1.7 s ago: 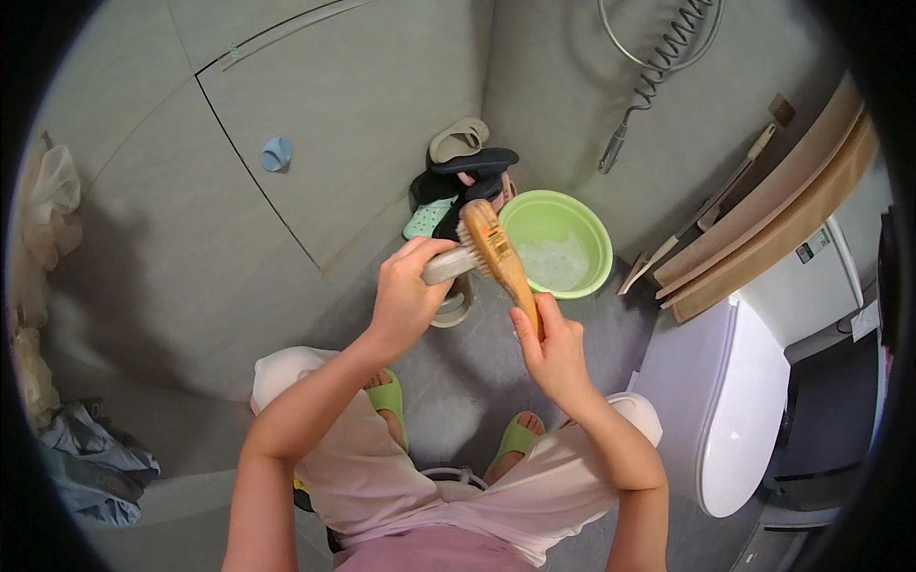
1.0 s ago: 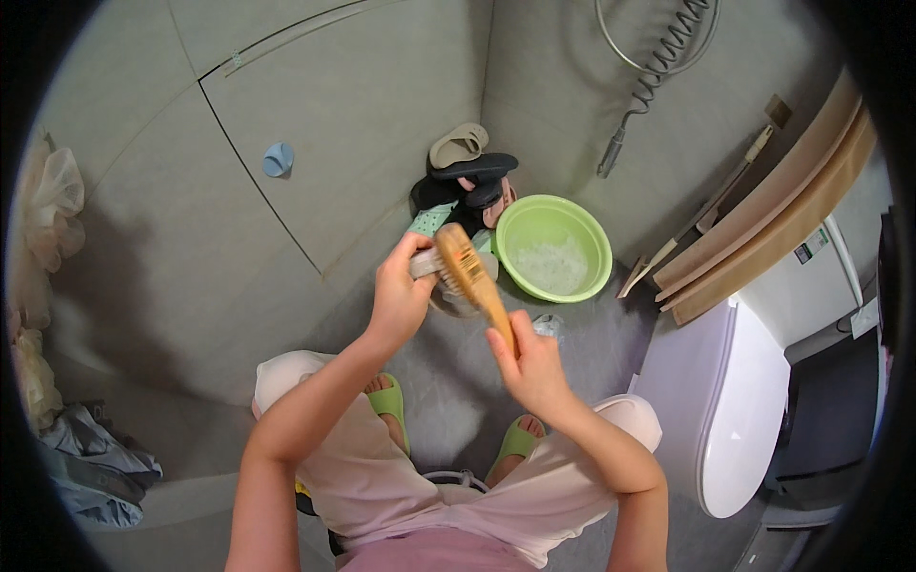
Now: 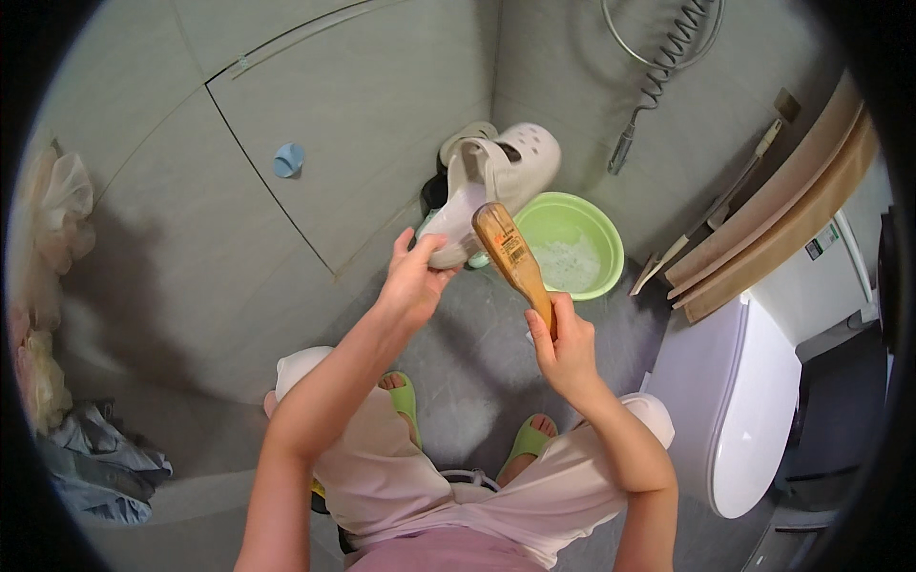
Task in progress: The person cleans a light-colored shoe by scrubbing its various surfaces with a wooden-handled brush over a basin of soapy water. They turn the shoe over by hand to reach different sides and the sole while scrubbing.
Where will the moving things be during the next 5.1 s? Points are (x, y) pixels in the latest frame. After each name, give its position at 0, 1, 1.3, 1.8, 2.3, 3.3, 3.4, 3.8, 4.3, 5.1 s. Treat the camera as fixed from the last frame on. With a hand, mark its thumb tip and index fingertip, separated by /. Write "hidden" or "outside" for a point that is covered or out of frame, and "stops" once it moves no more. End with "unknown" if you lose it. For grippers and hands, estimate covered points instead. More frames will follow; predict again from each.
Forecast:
light beige clog shoe: (491, 186) (460, 213) (470, 203) (486, 203) (494, 208) (477, 207) (471, 208) (479, 213) (504, 214) (467, 179)
wooden-handled scrub brush: (517, 265) (499, 265) (505, 263) (479, 286) (497, 273) (488, 272) (513, 255) (567, 221) (553, 250) (501, 240)
left hand: (430, 232)/(429, 224) (449, 243)/(457, 247) (445, 242)/(458, 235) (437, 246)/(453, 232) (440, 246)/(458, 246) (424, 240)/(438, 228) (426, 243)/(442, 231) (430, 248)/(451, 239) (478, 292)/(463, 245) (469, 233)/(475, 217)
right hand: (531, 309)/(545, 301) (514, 317)/(532, 310) (517, 316)/(536, 308) (510, 327)/(528, 319) (518, 322)/(536, 313) (508, 324)/(526, 315) (516, 317)/(533, 309) (558, 270)/(556, 271) (505, 287)/(511, 275) (496, 280)/(516, 265)

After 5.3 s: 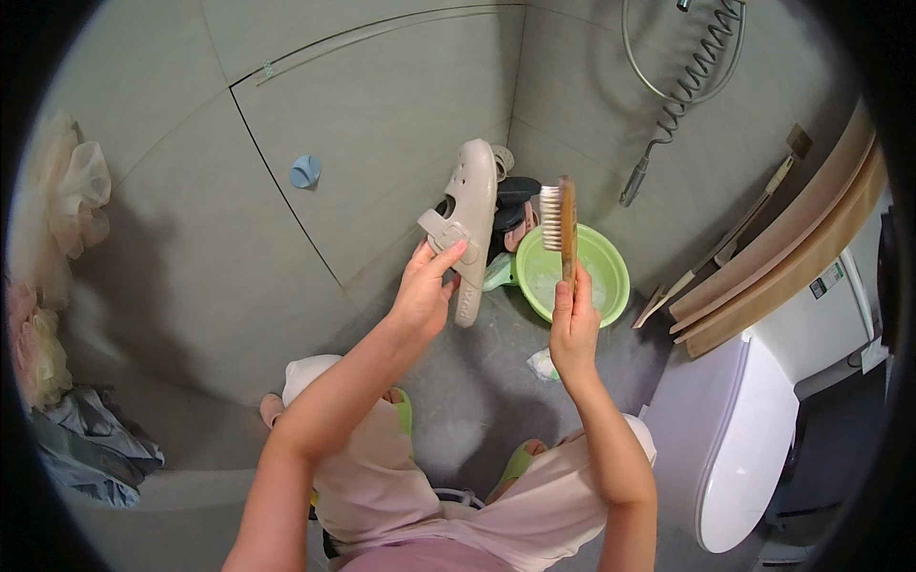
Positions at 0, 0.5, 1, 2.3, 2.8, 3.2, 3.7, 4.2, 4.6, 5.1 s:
light beige clog shoe: (468, 225) (473, 250) (465, 241) (461, 254) (461, 253) (471, 254) (469, 254) (468, 256) (467, 254) (466, 247)
wooden-handled scrub brush: (565, 236) (509, 271) (476, 299) (501, 269) (531, 262) (551, 244) (528, 251) (527, 253) (533, 244) (530, 252)
left hand: (460, 239)/(457, 226) (454, 253)/(463, 242) (440, 250)/(449, 243) (457, 290)/(456, 266) (461, 299)/(443, 296) (461, 298)/(462, 271) (457, 291)/(456, 269) (460, 292)/(453, 283) (454, 285)/(447, 280) (455, 288)/(441, 285)
right hand: (546, 286)/(560, 261) (508, 329)/(524, 283) (490, 352)/(499, 305) (513, 322)/(531, 275) (536, 306)/(560, 264) stops

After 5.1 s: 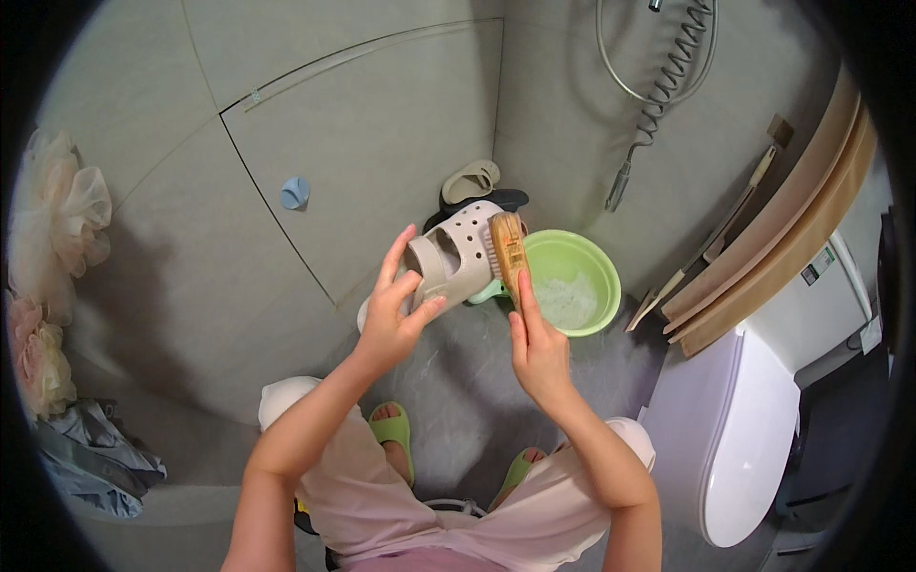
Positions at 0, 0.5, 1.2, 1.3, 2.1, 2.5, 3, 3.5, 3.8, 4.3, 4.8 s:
light beige clog shoe: (448, 260) (442, 275) (467, 271) (457, 267) (443, 298) (448, 301) (443, 281) (393, 208) (391, 203) (414, 205) (410, 208)
wooden-handled scrub brush: (511, 262) (503, 256) (453, 281) (483, 260) (543, 317) (541, 362) (550, 382) (536, 249) (465, 261) (473, 245) (457, 266)
left hand: (439, 300)/(426, 297) (418, 276)/(426, 265) (429, 275)/(461, 274) (431, 275)/(457, 276) (440, 311)/(422, 310) (441, 311)/(428, 311) (424, 294)/(419, 285) (396, 247)/(409, 225) (404, 236)/(419, 220) (419, 240)/(436, 229) (419, 231)/(431, 225)
right hand: (519, 310)/(534, 267) (502, 318)/(516, 272) (475, 328)/(479, 280) (501, 311)/(517, 259) (548, 320)/(553, 318) (556, 374)/(554, 356) (551, 398)/(554, 381) (555, 309)/(558, 268) (489, 321)/(483, 280) (475, 304)/(482, 259) (476, 315)/(481, 271)

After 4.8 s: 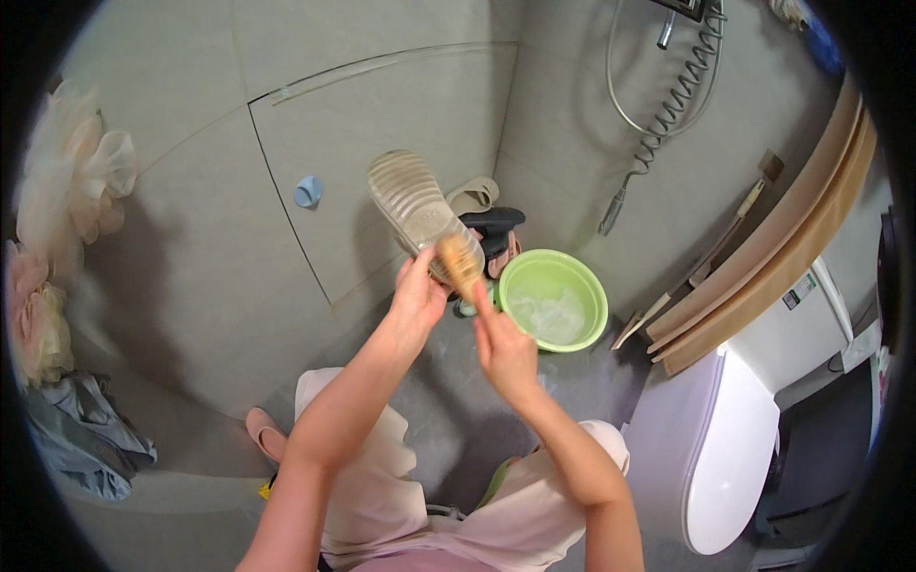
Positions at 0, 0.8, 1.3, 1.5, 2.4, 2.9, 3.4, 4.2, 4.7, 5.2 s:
light beige clog shoe: (421, 216) (410, 228) (411, 235) (425, 230) (461, 226) (432, 230) (433, 230) (461, 233) (456, 241) (451, 238)
wooden-handled scrub brush: (464, 273) (448, 295) (481, 270) (480, 270) (460, 272) (449, 276) (439, 296) (464, 299) (472, 278) (455, 294)
left hand: (428, 238)/(439, 233) (417, 254)/(425, 252) (418, 258)/(425, 254) (420, 258)/(424, 253) (412, 248)/(447, 243) (402, 247)/(431, 243) (414, 254)/(427, 248) (435, 263)/(440, 255) (428, 264)/(441, 254) (421, 257)/(440, 251)
right hand: (478, 321)/(487, 280) (470, 343)/(472, 302) (481, 328)/(491, 285) (480, 327)/(489, 284) (471, 336)/(474, 291) (456, 344)/(466, 295) (439, 358)/(457, 305) (446, 356)/(480, 307) (453, 345)/(486, 294) (443, 355)/(477, 304)

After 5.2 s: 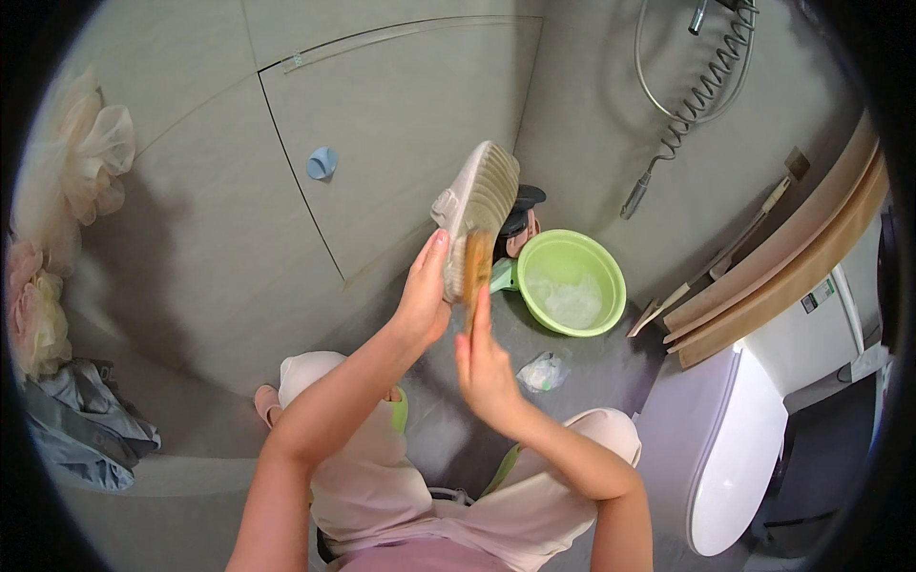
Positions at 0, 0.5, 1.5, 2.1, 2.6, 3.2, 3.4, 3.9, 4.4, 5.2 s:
light beige clog shoe: (474, 214) (467, 210) (488, 211) (497, 214) (489, 212) (499, 231) (490, 232) (510, 243) (499, 253) (494, 263)
wooden-handled scrub brush: (477, 275) (466, 288) (513, 242) (522, 233) (490, 249) (560, 241) (551, 232) (487, 256) (498, 252) (527, 243)
left hand: (441, 234)/(460, 228) (437, 225)/(451, 212) (466, 262)/(468, 228) (480, 274)/(477, 239) (471, 265)/(466, 237) (475, 273)/(452, 236) (483, 279)/(463, 229) (477, 264)/(458, 227) (470, 281)/(466, 232) (467, 280)/(463, 241)
right hand: (461, 338)/(499, 286) (456, 348)/(488, 295) (493, 303)/(523, 252) (508, 297)/(527, 248) (492, 305)/(513, 256) (543, 273)/(562, 244) (539, 277)/(552, 244) (502, 305)/(521, 258) (505, 305)/(524, 261) (508, 301)/(535, 257)

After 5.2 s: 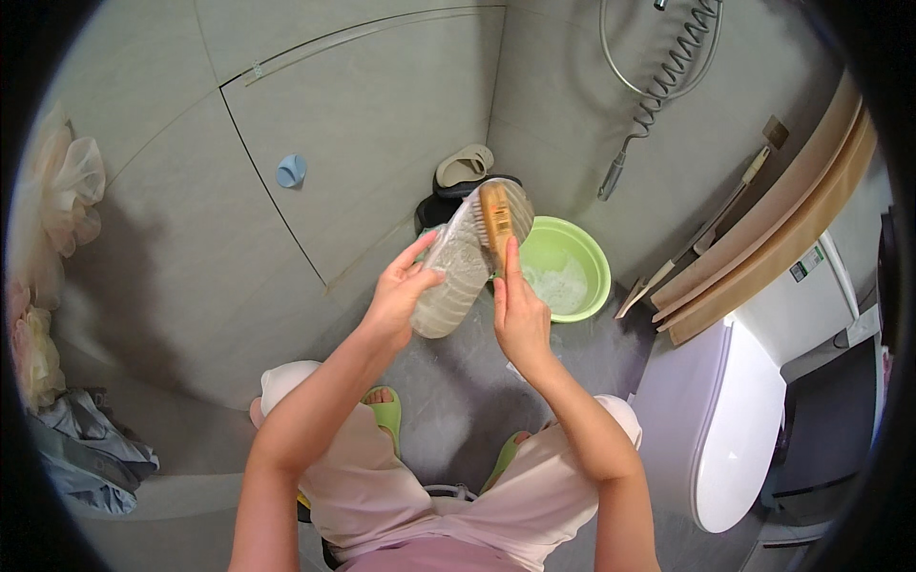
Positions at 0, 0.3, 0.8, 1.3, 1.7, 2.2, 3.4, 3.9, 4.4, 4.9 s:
light beige clog shoe: (467, 256) (466, 256) (470, 246) (461, 248) (467, 250) (467, 262) (446, 253) (451, 259) (455, 269) (457, 274)
wooden-handled scrub brush: (498, 233) (502, 228) (450, 272) (487, 246) (460, 261) (518, 226) (495, 238) (484, 237) (460, 248) (489, 228)
left hand: (441, 275)/(435, 236) (442, 276)/(435, 237) (435, 270)/(427, 235) (434, 266)/(425, 231) (434, 271)/(420, 233) (461, 292)/(445, 244) (440, 274)/(436, 241) (447, 280)/(445, 244) (450, 290)/(451, 253) (449, 302)/(451, 261)
right hand: (485, 293)/(507, 247) (491, 289)/(510, 242) (473, 317)/(481, 269) (482, 306)/(498, 259) (479, 305)/(492, 259) (516, 272)/(537, 230) (487, 292)/(509, 245) (484, 300)/(499, 250) (478, 300)/(486, 251) (489, 291)/(501, 241)

